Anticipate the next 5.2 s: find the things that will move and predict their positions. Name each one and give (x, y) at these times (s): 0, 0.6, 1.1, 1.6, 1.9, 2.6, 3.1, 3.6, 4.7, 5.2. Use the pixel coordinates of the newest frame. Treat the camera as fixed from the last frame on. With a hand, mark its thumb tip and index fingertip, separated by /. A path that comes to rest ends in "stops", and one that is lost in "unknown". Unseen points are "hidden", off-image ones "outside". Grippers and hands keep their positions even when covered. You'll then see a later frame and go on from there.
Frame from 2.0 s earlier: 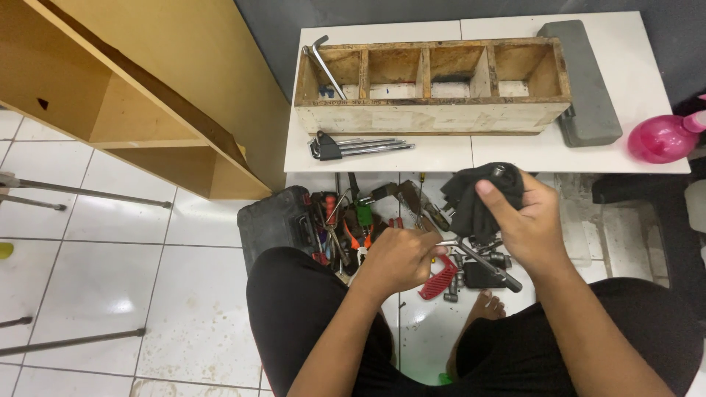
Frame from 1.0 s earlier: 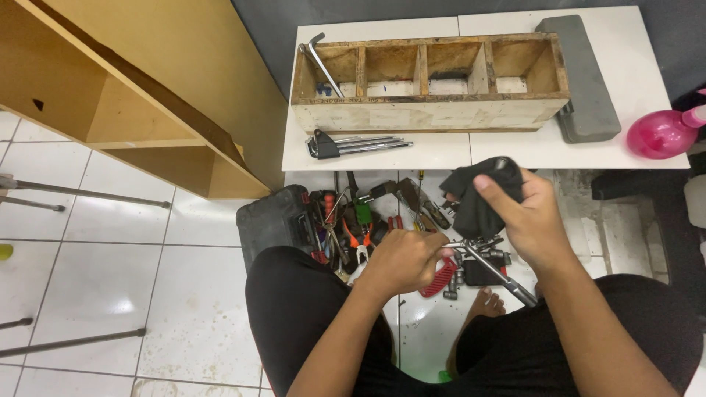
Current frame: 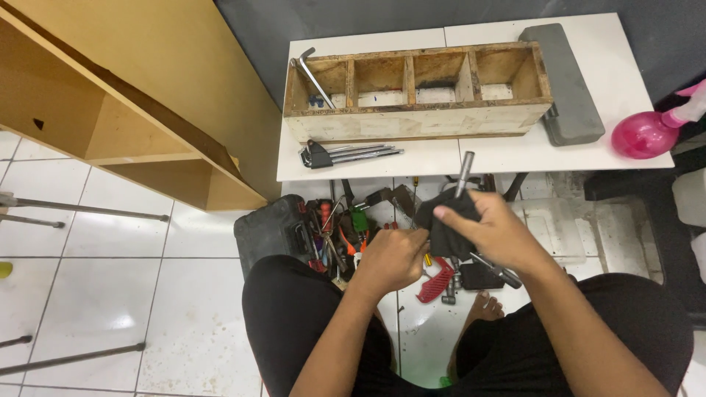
Y-shaped metal socket wrench: (450, 237) (461, 226) (439, 214) (408, 202) (421, 212) (439, 220) (440, 224) (449, 233) stops
black cloth: (448, 224) (484, 193) (475, 195) (534, 165) (477, 189) (440, 210) (442, 217) (452, 200) (447, 206) (453, 201)
left hand: (423, 244)/(421, 254) (439, 235)/(438, 208) (438, 224)/(452, 225) (408, 209)/(416, 222) (418, 222)/(420, 231) (422, 243)/(426, 240) (421, 247)/(425, 250) (436, 247)/(438, 245) stops
right hand: (441, 215)/(441, 229) (491, 164)/(478, 176) (500, 171)/(488, 173) (552, 152)/(544, 139) (481, 174)/(471, 161) (430, 218)/(427, 199) (431, 217)/(431, 220) (436, 182)/(438, 194) (436, 186)/(438, 203) (435, 187)/(438, 195)

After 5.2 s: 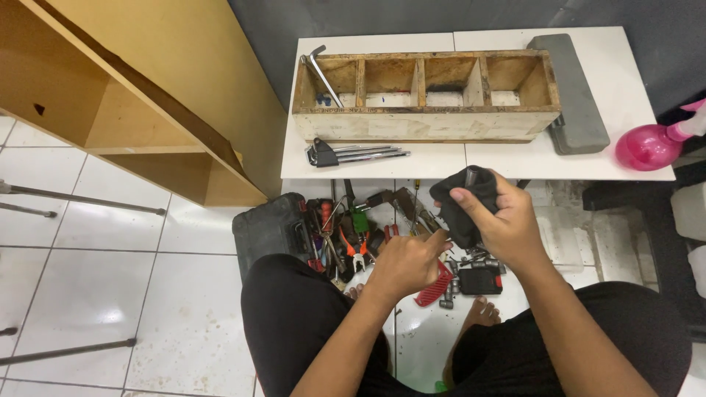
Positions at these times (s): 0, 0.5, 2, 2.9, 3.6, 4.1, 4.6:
Y-shaped metal socket wrench: (456, 237) (459, 241) (461, 248) (447, 228) (441, 222) (439, 224) (406, 206)
black cloth: (464, 204) (478, 195) (488, 202) (449, 220) (465, 230) (463, 229) (537, 198)
left hand: (439, 246)/(444, 242) (446, 255)/(448, 249) (449, 257)/(447, 255) (428, 245)/(432, 245) (433, 239)/(436, 249) (432, 234)/(425, 246) (405, 211)/(408, 230)
right hand: (446, 189)/(449, 197) (456, 183)/(477, 163) (486, 178)/(497, 187) (435, 205)/(438, 212) (443, 224)/(448, 227) (447, 238)/(441, 232) (550, 166)/(529, 167)

